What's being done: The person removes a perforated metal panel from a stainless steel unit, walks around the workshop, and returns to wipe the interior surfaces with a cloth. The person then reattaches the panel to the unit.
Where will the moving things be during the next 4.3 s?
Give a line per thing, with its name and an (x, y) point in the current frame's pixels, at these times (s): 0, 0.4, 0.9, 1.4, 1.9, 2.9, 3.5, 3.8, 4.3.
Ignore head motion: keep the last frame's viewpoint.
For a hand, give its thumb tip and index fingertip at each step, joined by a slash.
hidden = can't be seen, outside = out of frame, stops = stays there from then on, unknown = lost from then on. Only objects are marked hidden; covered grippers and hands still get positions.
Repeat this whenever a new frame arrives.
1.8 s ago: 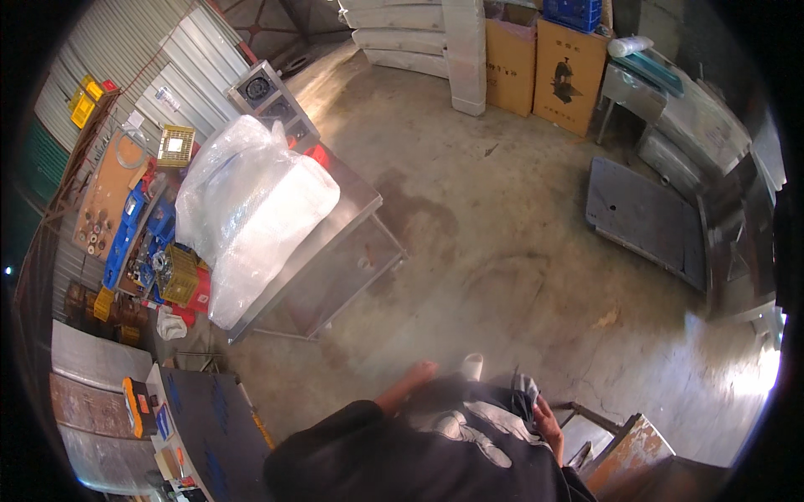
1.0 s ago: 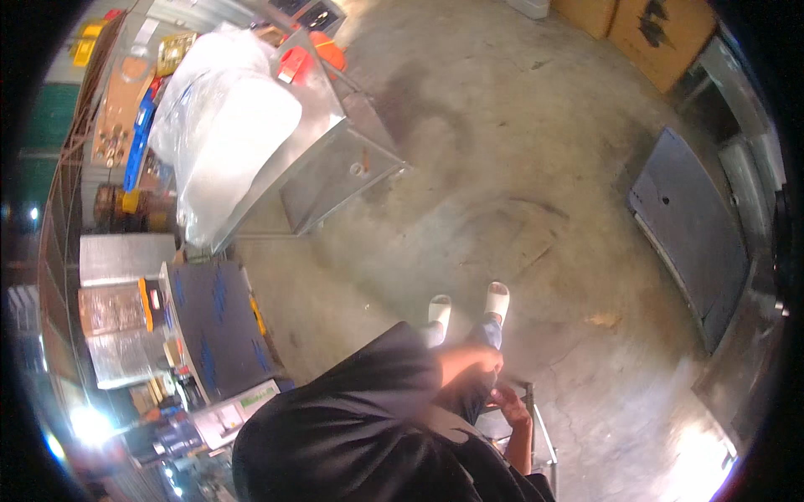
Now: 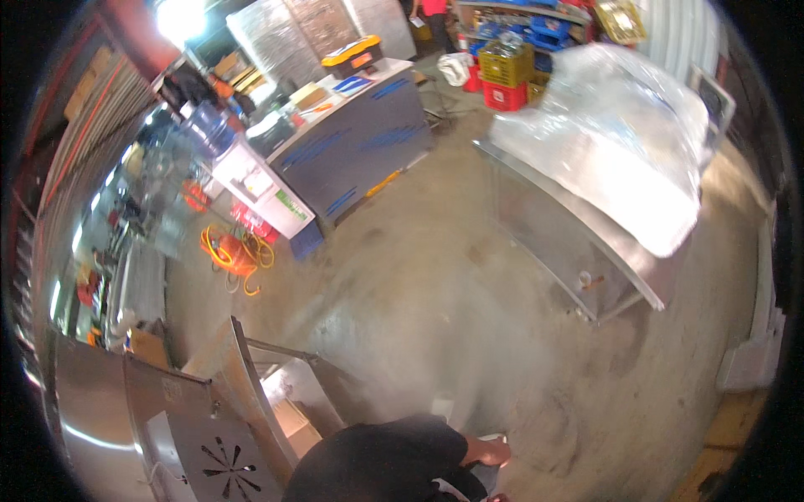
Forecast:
left hand: (496, 465)/(499, 465) (457, 375)/(461, 373) (335, 346)/(338, 353) (340, 349)/(344, 354) (265, 304)/(270, 307) (250, 297)/(255, 300) (238, 300)/(241, 303) (237, 303)/(240, 305) (248, 310)/(251, 312)
right hand: (492, 494)/(496, 493) (488, 419)/(496, 416) (456, 318)/(458, 311) (374, 205)/(375, 199) (316, 240)/(326, 241) (260, 202)/(267, 201) (278, 247)/(285, 249) (275, 242)/(280, 244) (272, 243)/(279, 245)

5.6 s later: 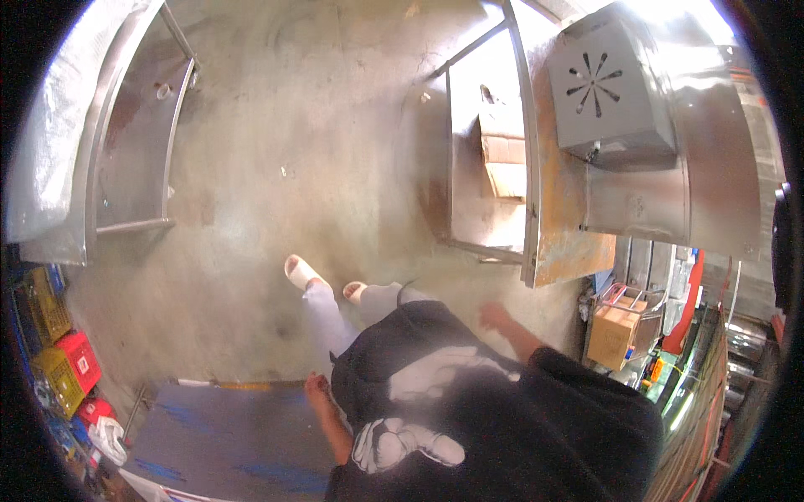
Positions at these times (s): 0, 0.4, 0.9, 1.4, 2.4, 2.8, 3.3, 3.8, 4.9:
dirty grey-white cloth rag: (486, 95) (486, 95) (486, 95) (486, 95) (431, 87) (514, 298) (542, 476) (549, 329) (586, 424)
left hand: (311, 375)/(313, 372) (253, 280)/(252, 282) (461, 167)/(437, 155) (477, 139)/(456, 128) (415, 104)/(399, 89) (467, 216)/(456, 211) (519, 315)/(515, 307) (582, 312)/(580, 309) (579, 415)/(578, 414)
right hand: (475, 310)/(471, 313) (460, 285)/(452, 286) (454, 133)/(452, 138) (475, 104)/(487, 106) (421, 114)/(418, 111) (439, 214)/(436, 215) (518, 463)/(509, 471) (529, 337)/(525, 334) (578, 416)/(575, 415)

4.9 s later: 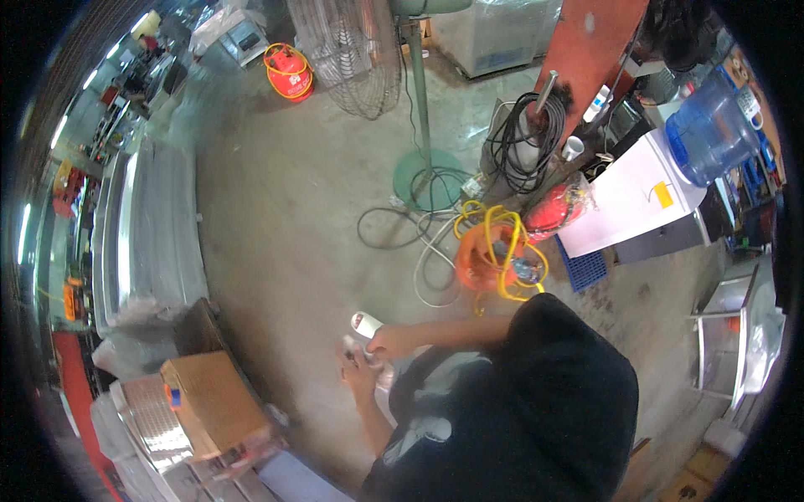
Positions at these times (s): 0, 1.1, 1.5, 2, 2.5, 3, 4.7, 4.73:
dirty grey-white cloth rag: (358, 350) (258, 104) (307, 53) (370, 15) (432, 6) (497, 28) outside outside
small clear bottle: hidden hidden hidden (562, 95) (562, 95) (562, 95) (521, 6) (518, 1)
left hand: (356, 348)/(344, 343) (259, 111)/(263, 112) (307, 64)/(315, 63) (376, 21)/(373, 24) (446, 13)/(439, 16) (493, 9)/(488, 12) (500, 2)/outside outside
right hand: (380, 356)/(381, 351) (260, 123)/(267, 117) (307, 63)/(312, 70) (366, 27)/(367, 31) (433, 15)/(433, 19) (513, 40)/(513, 46) (525, 4)/(524, 8) (522, 1)/(522, 5)

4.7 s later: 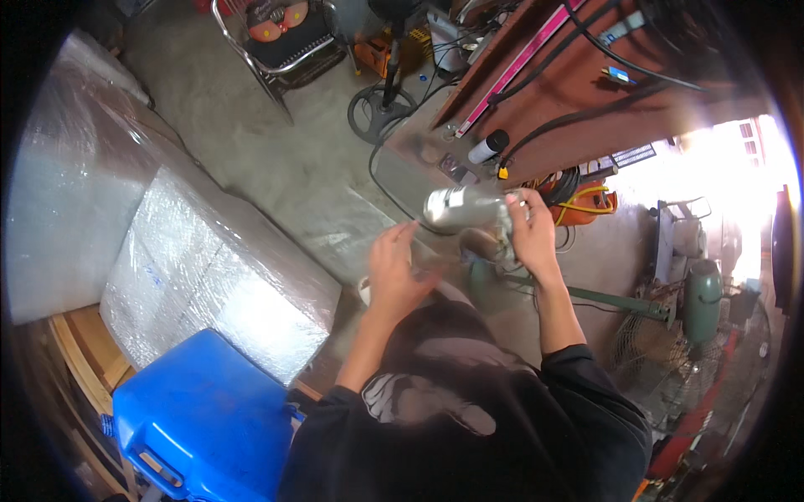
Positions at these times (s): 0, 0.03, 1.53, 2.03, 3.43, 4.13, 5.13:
dirty grey-white cloth rag: (492, 242) (490, 249) (434, 288) (417, 291) (446, 285) (294, 308) (346, 281)
small clear bottle: (462, 208) (460, 216) (420, 307) (426, 314) (437, 305) (375, 361) (344, 346)
left hand: (430, 264)/(409, 229) (441, 262)/(421, 218) (436, 311)/(407, 288) (444, 323)/(412, 305) (457, 314)/(426, 293) (393, 354)/(354, 353) (361, 349)/(325, 340)
right hand: (514, 196)/(512, 199) (509, 204)/(509, 204) (422, 299)/(421, 282) (413, 302)/(414, 287) (441, 286)/(440, 277) (275, 325)/(278, 301) (345, 269)/(332, 267)

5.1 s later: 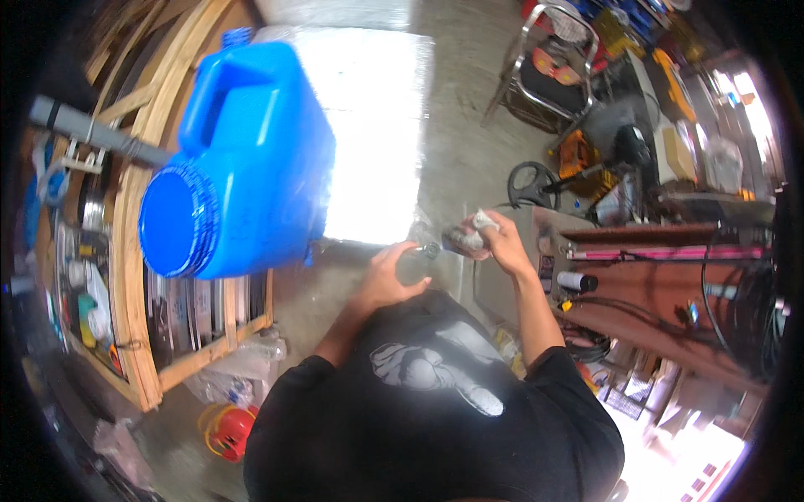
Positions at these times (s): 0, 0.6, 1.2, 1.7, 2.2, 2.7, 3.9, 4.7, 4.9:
dirty grey-white cloth rag: (469, 235) (513, 273) (527, 267) (523, 282) (525, 275) (531, 265) (580, 268) (477, 235) (443, 223)
small clear bottle: (416, 264) (465, 262) (477, 269) (482, 274) (499, 252) (508, 239) (523, 259) (428, 255) (384, 250)
left hand: (427, 278)/(416, 244) (471, 282)/(471, 243) (483, 288)/(485, 250) (482, 294)/(487, 257) (487, 272)/(500, 237) (493, 256)/(504, 219) (531, 282)/(533, 238) (445, 267)/(427, 234) (403, 257)/(379, 228)
right hand: (481, 228)/(471, 218) (519, 263)/(513, 249) (519, 272)/(522, 258) (532, 284)/(526, 271) (536, 265)/(535, 252) (542, 254)/(541, 244) (584, 259)/(582, 249) (492, 213)/(488, 211) (451, 196)/(457, 196)

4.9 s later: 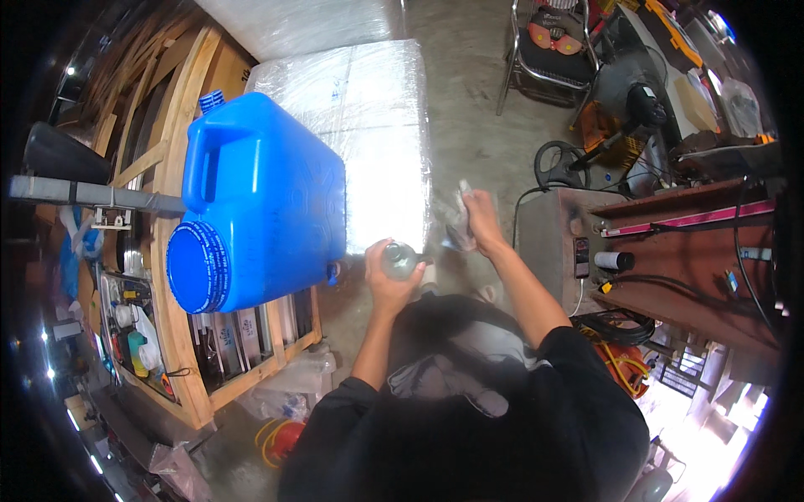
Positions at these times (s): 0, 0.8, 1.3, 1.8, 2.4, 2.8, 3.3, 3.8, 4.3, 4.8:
dirty grey-white cloth rag: (460, 223) (410, 217) (434, 224) (446, 242) (544, 263) (577, 313) (502, 378) (454, 387) (457, 385) (413, 416)
small clear bottle: (398, 261) (373, 253) (405, 249) (419, 259) (512, 256) (580, 261) (595, 220) stops
left hand: (419, 265)/(389, 241) (395, 258)/(369, 236) (422, 255)/(404, 227) (432, 269)/(422, 241) (499, 267)/(515, 237) (572, 277)/(579, 246) (591, 232)/(589, 213) (590, 231)/(592, 209) (583, 235)/(585, 205) (530, 262)/(538, 235)
right hand: (462, 195)/(471, 194) (398, 216)/(408, 204) (420, 239)/(425, 224) (428, 250)/(436, 236) (531, 250)/(539, 256) (574, 301)/(580, 307) (518, 366)/(518, 382) (475, 382)/(465, 399) (476, 380)/(469, 398) (434, 420)/(413, 433)

